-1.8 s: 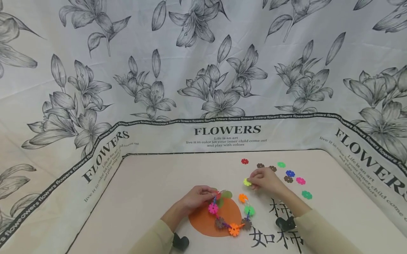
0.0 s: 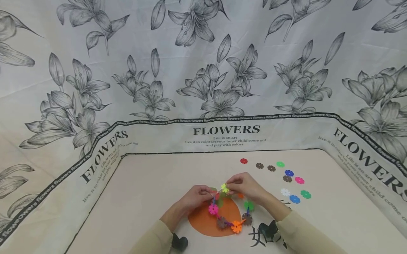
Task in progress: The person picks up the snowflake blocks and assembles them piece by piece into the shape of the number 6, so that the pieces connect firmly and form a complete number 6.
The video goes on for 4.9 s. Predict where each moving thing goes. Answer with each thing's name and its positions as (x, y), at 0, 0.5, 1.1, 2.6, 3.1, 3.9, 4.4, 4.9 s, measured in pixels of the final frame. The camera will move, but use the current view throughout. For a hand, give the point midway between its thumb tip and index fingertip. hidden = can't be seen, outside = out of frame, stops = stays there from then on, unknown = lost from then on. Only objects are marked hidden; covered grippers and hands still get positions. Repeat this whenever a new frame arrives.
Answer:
yellow snowflake block: (225, 188) (224, 193) (223, 191) (222, 189) (222, 190) (218, 194) stops
white snowflake block: (286, 192) (285, 192) (285, 191) (238, 186) (231, 188) (226, 192) stops
right hand: (232, 186) (257, 179) (291, 190) (245, 188) (238, 189) (232, 194) (231, 193) (238, 194)

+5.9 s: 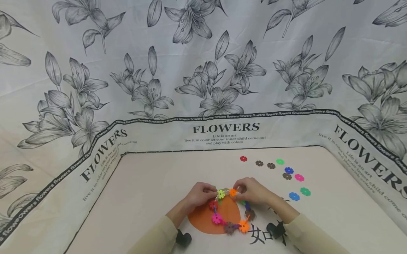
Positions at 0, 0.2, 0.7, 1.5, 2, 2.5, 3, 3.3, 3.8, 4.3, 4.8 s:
teal green snowflake block: (305, 191) (305, 191) (305, 191) (305, 191) (305, 191) (305, 191) (305, 191) (304, 189) (277, 182) (247, 181) (227, 184)
left hand: (224, 192) (224, 192) (225, 192) (225, 191) (216, 191) (215, 200) (218, 203) (219, 202) (221, 199) stops
right hand: (239, 194) (240, 195) (240, 196) (238, 196) (265, 187) (304, 186) (310, 190) (308, 189) (281, 184) (252, 180) (232, 183)

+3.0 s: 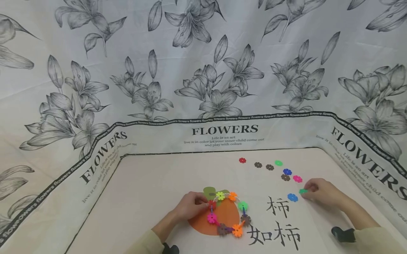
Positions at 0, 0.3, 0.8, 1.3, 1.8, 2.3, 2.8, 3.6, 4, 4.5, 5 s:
teal green snowflake block: (303, 192) (302, 190) (276, 183) (246, 182) (226, 185) (218, 187) (214, 190) stops
right hand: (308, 191) (307, 190) (279, 184) (250, 181) (231, 184) (223, 186) (218, 191) (219, 195) (218, 196) (218, 197) (221, 193)

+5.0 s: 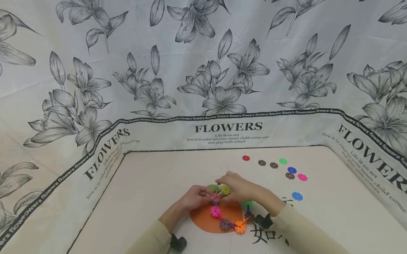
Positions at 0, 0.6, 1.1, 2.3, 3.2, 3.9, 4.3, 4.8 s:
light blue snowflake block: (297, 196) (297, 196) (296, 195) (244, 181) (218, 184) stops
right hand: (225, 191) (276, 180) (299, 191) (251, 179) (226, 180) (225, 181) stops

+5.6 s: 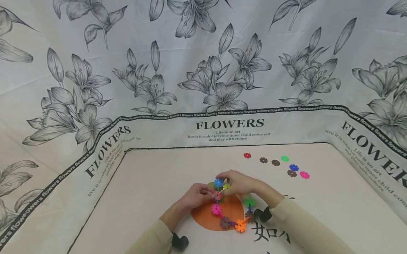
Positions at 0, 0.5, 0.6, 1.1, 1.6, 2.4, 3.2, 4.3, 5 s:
left hand: (222, 194) (222, 194) (222, 194) (222, 194) (222, 194) (222, 193) (222, 194) (223, 183) (222, 183)
right hand: (225, 186) (223, 189) (224, 189) (223, 189) (223, 188) (223, 188) (223, 189) (224, 189) (256, 176)

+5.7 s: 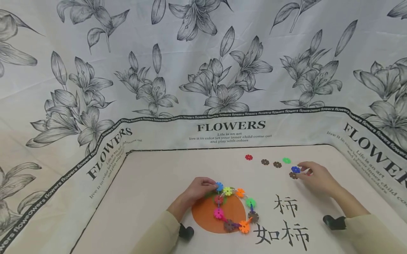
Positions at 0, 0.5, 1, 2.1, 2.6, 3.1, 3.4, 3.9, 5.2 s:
pink snowflake block: (306, 176) (306, 176) (310, 175) (269, 171) (244, 175) (229, 176) (223, 177) (219, 180) (220, 180)
right hand: (302, 169) (312, 174) (315, 175) (275, 170) (251, 174) (236, 175) (230, 175) (226, 177) (227, 184)

